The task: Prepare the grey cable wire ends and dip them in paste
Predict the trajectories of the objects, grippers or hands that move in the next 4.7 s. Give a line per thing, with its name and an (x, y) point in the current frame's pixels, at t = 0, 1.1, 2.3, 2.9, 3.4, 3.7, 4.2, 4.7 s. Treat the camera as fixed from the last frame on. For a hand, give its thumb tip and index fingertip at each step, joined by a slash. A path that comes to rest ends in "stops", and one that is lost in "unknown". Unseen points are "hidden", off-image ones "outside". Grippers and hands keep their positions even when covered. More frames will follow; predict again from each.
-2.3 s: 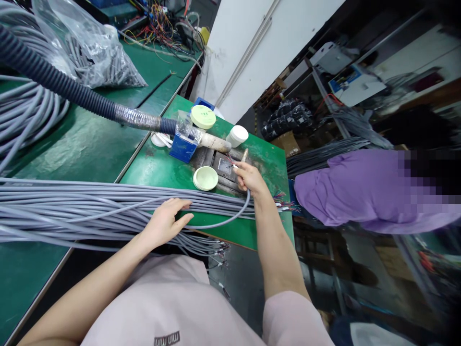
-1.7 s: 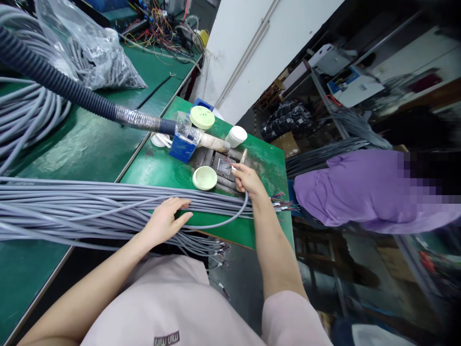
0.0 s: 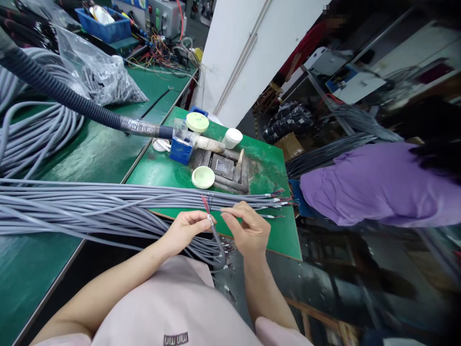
grey cable with stripped wire ends: (218, 241) (229, 251) (236, 188) (259, 167) (250, 165) (257, 169) (238, 239) (228, 257)
left hand: (214, 221)/(216, 223) (208, 205)/(202, 194) (185, 203)/(185, 196) (184, 202)/(185, 196) (185, 200)/(186, 194) (188, 199)/(190, 196) (211, 201)/(214, 203) (211, 208)/(209, 213)
right hand: (225, 213)/(220, 212) (212, 229)/(211, 219) (212, 169)/(209, 171) (241, 154)/(237, 155) (238, 156)/(235, 158) (243, 158)/(239, 159) (226, 226)/(221, 220) (218, 240)/(213, 237)

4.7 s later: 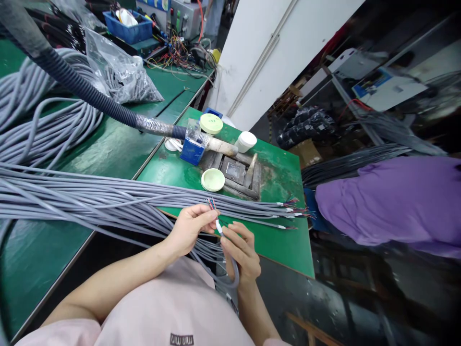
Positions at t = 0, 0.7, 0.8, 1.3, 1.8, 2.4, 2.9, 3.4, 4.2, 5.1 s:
grey cable with stripped wire ends: (235, 265) (231, 258) (232, 259) (232, 259) (231, 258) (231, 257) (229, 255) (233, 257) (238, 234) (243, 215)
left hand: (220, 212)/(217, 217) (221, 213)/(216, 221) (222, 214)/(216, 223) (223, 214)/(214, 222) (222, 212)/(215, 216) (225, 212)/(219, 215) (223, 221)/(221, 221) (226, 211)/(222, 209) (222, 203)/(219, 205) (201, 210)/(203, 201)
right hand: (224, 246)/(220, 242) (232, 244)/(228, 233) (236, 241)/(228, 235) (221, 225)/(221, 234) (221, 225)/(221, 231) (226, 221)/(224, 217) (226, 218)/(224, 214) (224, 220)/(223, 216) (226, 202)/(224, 201) (224, 172)/(223, 172)

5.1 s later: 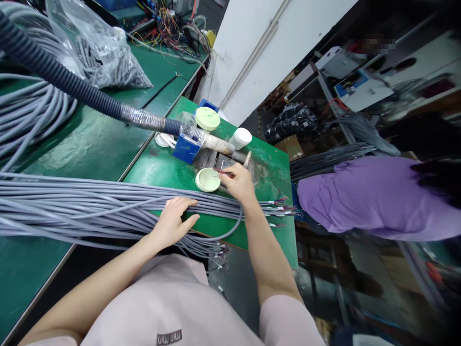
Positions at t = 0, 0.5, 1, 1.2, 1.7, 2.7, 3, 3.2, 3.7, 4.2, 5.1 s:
grey cable with stripped wire ends: (239, 217) (246, 207) (245, 207) (250, 209) (235, 272) (232, 285) (234, 286) (235, 285) (236, 282) (236, 284) hidden
left hand: (197, 215)/(199, 205) (198, 213)/(198, 204) (198, 213)/(199, 203) (198, 212)/(199, 204) (221, 228)/(222, 224) (225, 236)/(209, 238) (226, 235)/(210, 239) (227, 234)/(211, 238) (229, 232)/(212, 237) (234, 234)/(216, 237) (222, 223)/(222, 218)
right hand: (220, 173)/(219, 172) (237, 166)/(237, 165) (236, 168)/(236, 167) (241, 172)/(245, 164) (210, 225)/(215, 192) (224, 254)/(215, 261) (227, 257)/(216, 263) unknown

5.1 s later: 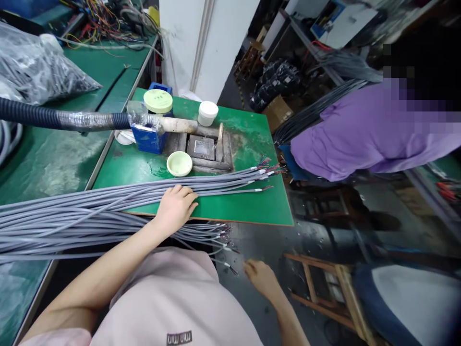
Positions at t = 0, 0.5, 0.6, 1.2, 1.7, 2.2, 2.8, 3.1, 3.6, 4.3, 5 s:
grey cable with stripped wire ends: (234, 192) (232, 210) (239, 217) (198, 237) (201, 232) (199, 233) (194, 241) (196, 241) (206, 232) (216, 218) (215, 196)
left hand: (197, 203)/(198, 198) (207, 226)/(208, 225) (202, 244)/(205, 244) (170, 201)/(170, 206) (168, 197)/(167, 204) (162, 197)/(163, 198) (167, 213)/(165, 216) (165, 221)/(164, 220) (178, 216)/(176, 218) (186, 196)/(185, 200) (171, 204)/(172, 200)
right hand: (237, 258)/(243, 271) (238, 215)/(228, 209) (246, 209)/(236, 203) (189, 236)/(182, 237) (190, 231)/(181, 225) (188, 231)/(179, 223) (184, 242)/(172, 232) (186, 241)/(173, 234) (189, 234)/(180, 219) (190, 194)/(192, 203) (177, 161)/(181, 166)

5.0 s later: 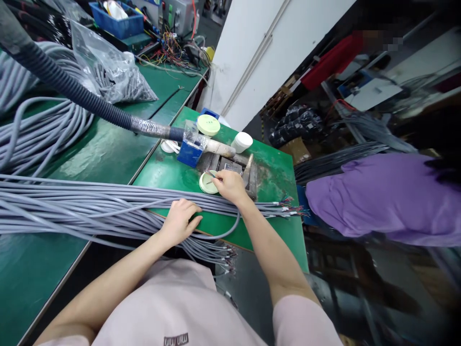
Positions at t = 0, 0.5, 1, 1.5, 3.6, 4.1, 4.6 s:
grey cable with stripped wire ends: (237, 220) (248, 208) (245, 203) (247, 209) (252, 203) (256, 213) (264, 247)
right hand: (213, 178)/(214, 183) (235, 169)/(236, 175) (239, 171)/(239, 174) (232, 172)/(233, 179) (246, 169)/(250, 179) (251, 182)/(254, 196) (256, 213)/(257, 223)

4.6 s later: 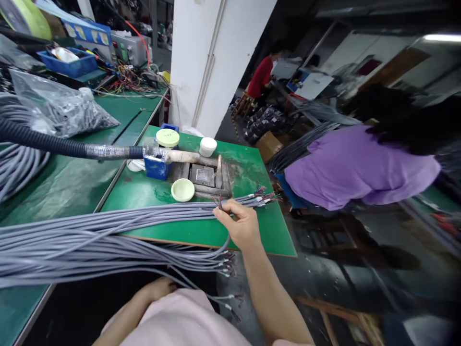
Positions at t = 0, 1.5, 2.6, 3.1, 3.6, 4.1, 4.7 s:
grey cable with stripped wire ends: (227, 241) (206, 252) (208, 238) (216, 189) (206, 191) (216, 179) (220, 169)
right hand: (215, 210)/(219, 220) (191, 238)/(192, 216) (196, 227)/(188, 218) (198, 179)/(195, 178) (188, 180)/(185, 181) (199, 171)/(196, 171) (212, 163)/(210, 165)

